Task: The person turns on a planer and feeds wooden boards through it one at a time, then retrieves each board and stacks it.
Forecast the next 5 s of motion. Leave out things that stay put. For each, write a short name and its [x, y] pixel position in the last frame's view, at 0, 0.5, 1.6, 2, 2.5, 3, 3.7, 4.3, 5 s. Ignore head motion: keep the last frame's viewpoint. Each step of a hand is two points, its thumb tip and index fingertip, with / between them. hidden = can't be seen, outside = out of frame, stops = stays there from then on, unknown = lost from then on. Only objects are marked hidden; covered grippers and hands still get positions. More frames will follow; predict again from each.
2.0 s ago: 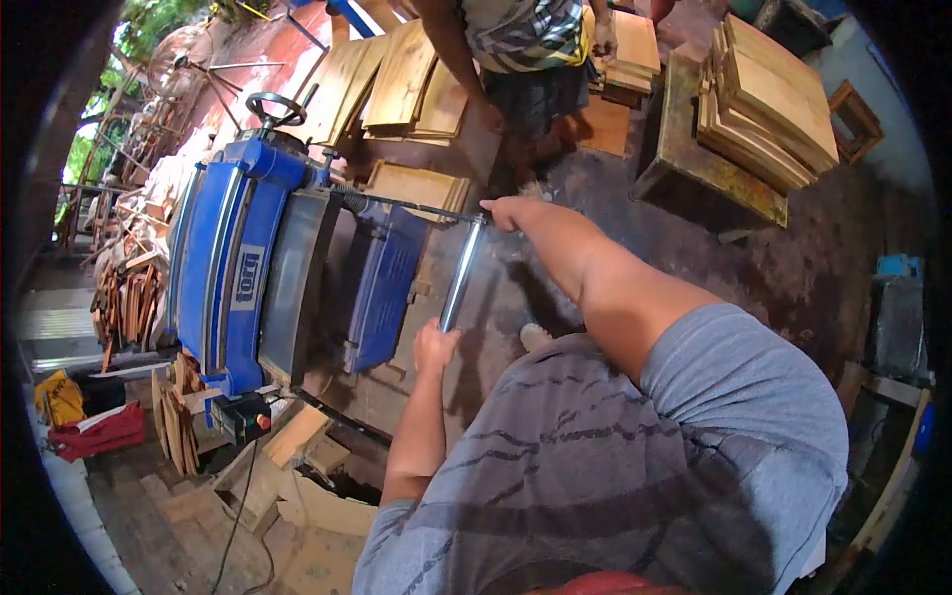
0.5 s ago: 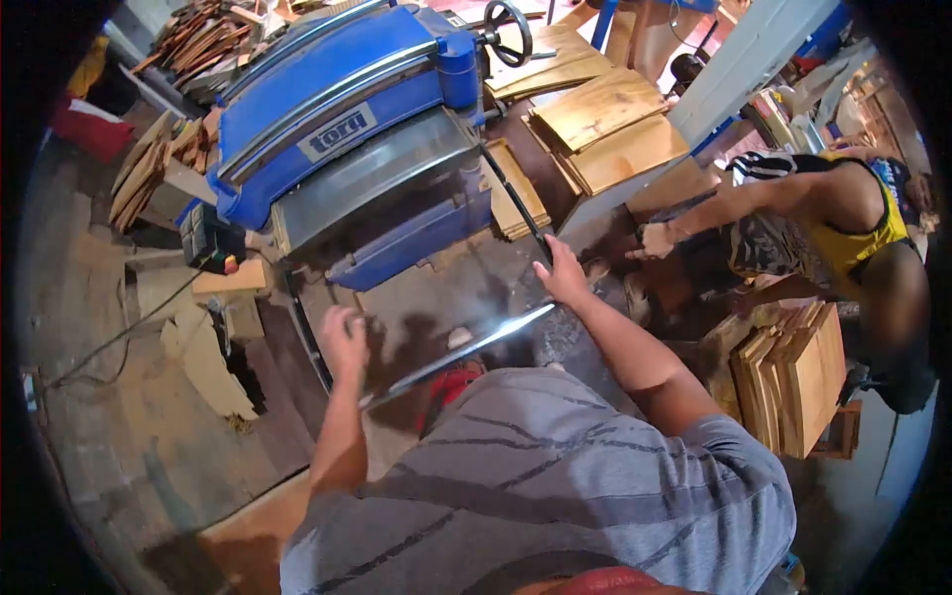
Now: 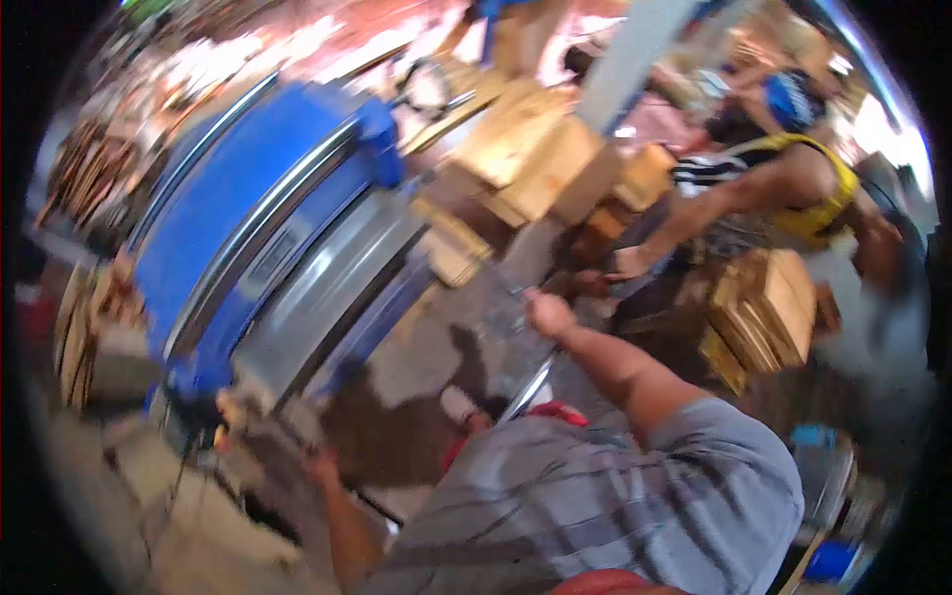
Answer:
left hand: [318, 444]/[313, 438] [315, 438]/[301, 441] [444, 419]/[414, 416] [480, 396]/[466, 395] [232, 421]/[218, 429] [215, 429]/[226, 432] [218, 422]/[205, 432] [253, 423]/[233, 432] [498, 257]/[479, 261]
right hand: [526, 308]/[530, 303] [524, 306]/[529, 301] [524, 313]/[511, 296] [525, 316]/[515, 297] [528, 313]/[515, 297] [525, 311]/[526, 305] [525, 309]/[531, 308] [526, 308]/[531, 309] [549, 296]/[539, 304]

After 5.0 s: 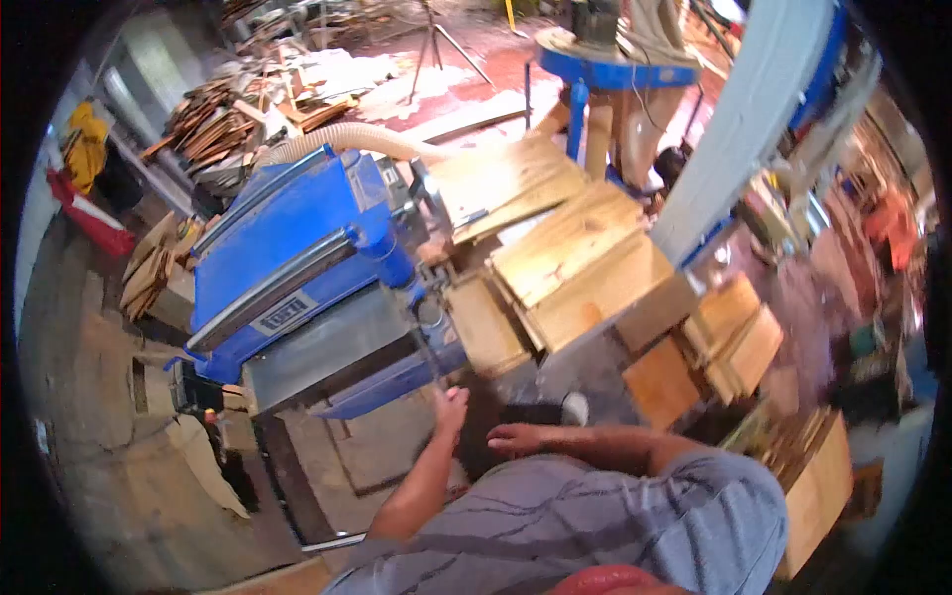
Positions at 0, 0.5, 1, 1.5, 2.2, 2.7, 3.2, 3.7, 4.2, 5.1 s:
left hand: [463, 388]/[450, 383] [448, 393]/[437, 390] [386, 229]/[371, 213] [362, 200]/[354, 206] [358, 205]/[352, 210] [359, 205]/[354, 209] [359, 204]/[350, 213] [361, 200]/[354, 207] [365, 204]/[357, 205] [477, 350]/[474, 356]
right hand: [490, 445]/[491, 444] [612, 350]/[620, 353] [599, 308]/[595, 308] [557, 132]/[560, 138] [556, 4]/outside [555, 1]/outside [532, 140]/[528, 144] [559, 282]/[558, 283] [571, 301]/[574, 290] [587, 392]/[595, 390]

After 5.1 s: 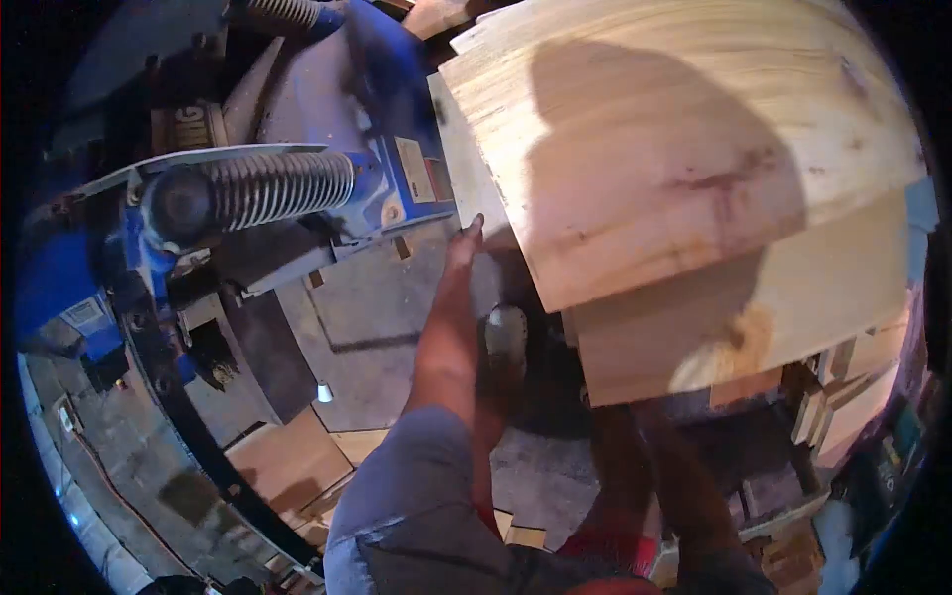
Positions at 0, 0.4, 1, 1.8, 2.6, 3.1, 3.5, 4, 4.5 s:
bunch of pale short wooden boards: [470, 161] [486, 160] [506, 270] [603, 592] outside outside stops
left hand: [476, 214]/[475, 218] [482, 214]/[479, 217] [487, 337]/[489, 327] [539, 590]/[543, 573] outside outside [495, 532]/[491, 494] [491, 274]/[491, 272] [497, 224]/[496, 222]
right hand: [648, 364]/[663, 357] [598, 323]/[613, 310] [566, 342]/[579, 321] outside outside outside outside [627, 433]/[640, 414] [551, 213]/[573, 198]

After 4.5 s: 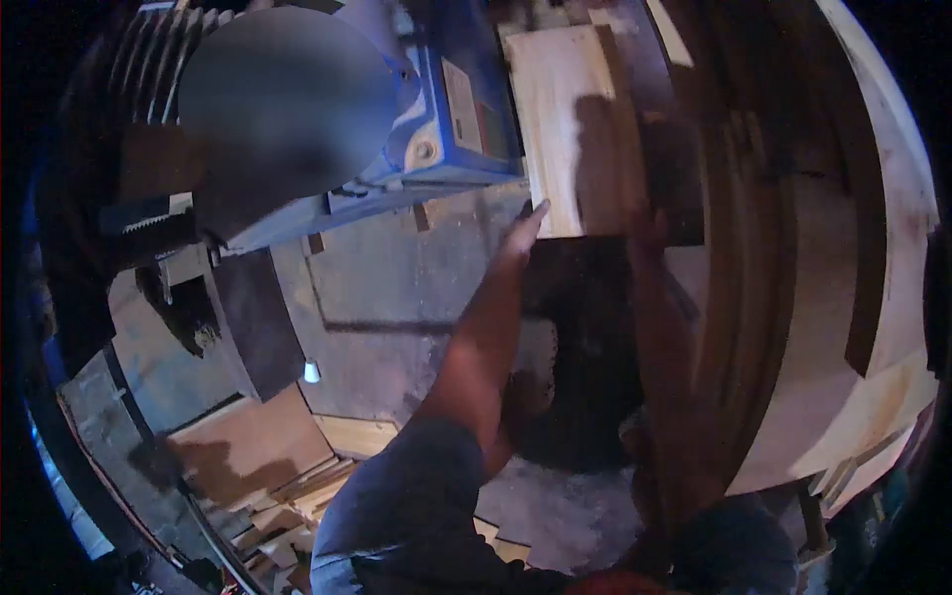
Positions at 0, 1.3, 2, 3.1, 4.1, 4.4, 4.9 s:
bunch of short wooden boards: [577, 131] [603, 580] hidden hidden hidden hidden hidden
left hand: [545, 202]/[540, 201] [545, 588]/[565, 582] unknown
right hand: [624, 196]/[649, 183] [633, 550]/[626, 534] unknown

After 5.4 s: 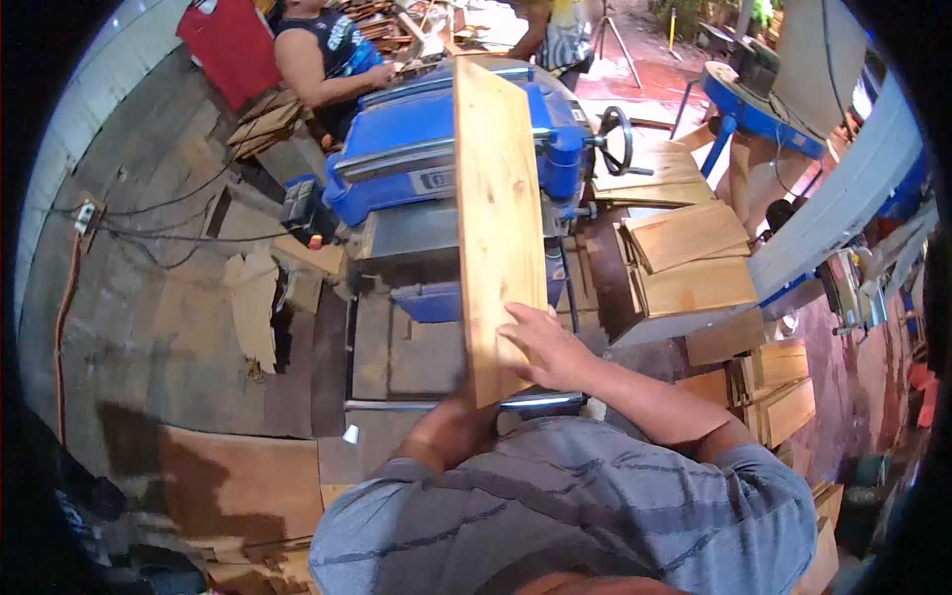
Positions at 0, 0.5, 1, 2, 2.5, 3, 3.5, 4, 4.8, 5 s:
long knotty wooden board: [500, 231] [458, 283] [436, 357] [473, 282] [475, 267] [474, 254] [473, 245] [473, 233] [473, 211] [473, 211]
left hand: [516, 308]/[531, 317] [489, 368]/[500, 376] [408, 411]/[421, 419] [445, 313]/[437, 323] [449, 286]/[440, 297] [487, 296]/[473, 272] [497, 284]/[484, 257] [499, 270]/[489, 248] [599, 295]/[590, 288] [596, 297]/[590, 290]
right hand: [516, 370]/[506, 330] [510, 332]/[517, 291] [464, 371]/[449, 369] [501, 331]/[492, 339] [503, 304]/[494, 311] [517, 290]/[517, 305] [610, 343]/[608, 352] [652, 327]/[650, 337] [667, 255]/[657, 263] [671, 257]/[663, 266]

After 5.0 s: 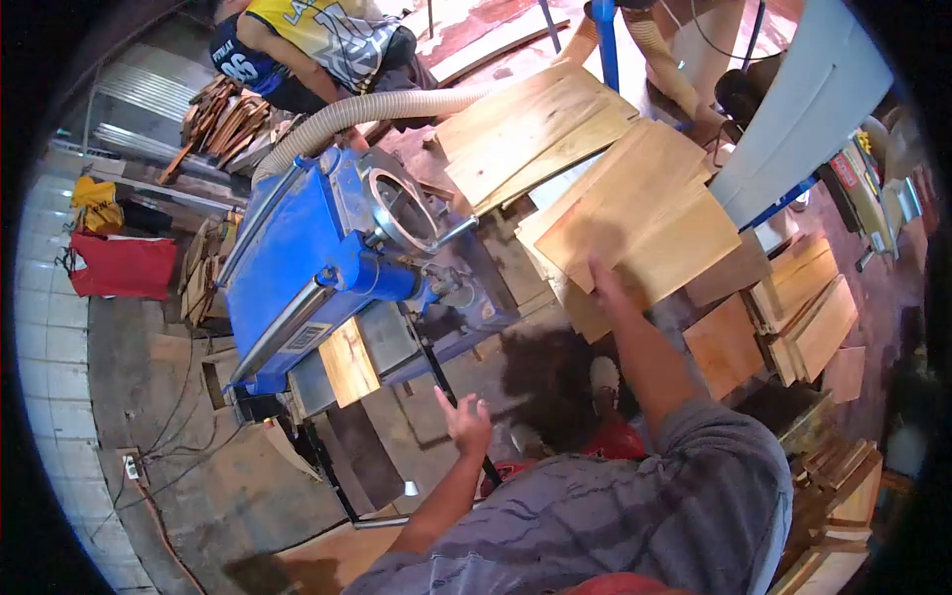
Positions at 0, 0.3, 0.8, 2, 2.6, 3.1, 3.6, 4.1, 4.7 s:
long plain wooden board: [620, 204] [636, 243] [392, 355] [369, 448] [353, 446] [345, 439] [336, 435] [331, 422] [331, 408]
left hand: [481, 402]/[473, 397] [480, 402]/[470, 397] [394, 463]/[400, 444] [363, 470]/[376, 469] [345, 461]/[356, 459] [404, 496]/[385, 476] [380, 474]/[375, 459] [373, 462]/[369, 444] [371, 444]/[362, 418]
right hand: [589, 259]/[589, 266] [625, 325]/[618, 316] [480, 494]/[478, 475] [458, 478]/[463, 470] [401, 481]/[412, 481] [391, 459]/[397, 465] [402, 442]/[416, 433] [432, 447]/[445, 437] [431, 450]/[433, 438]

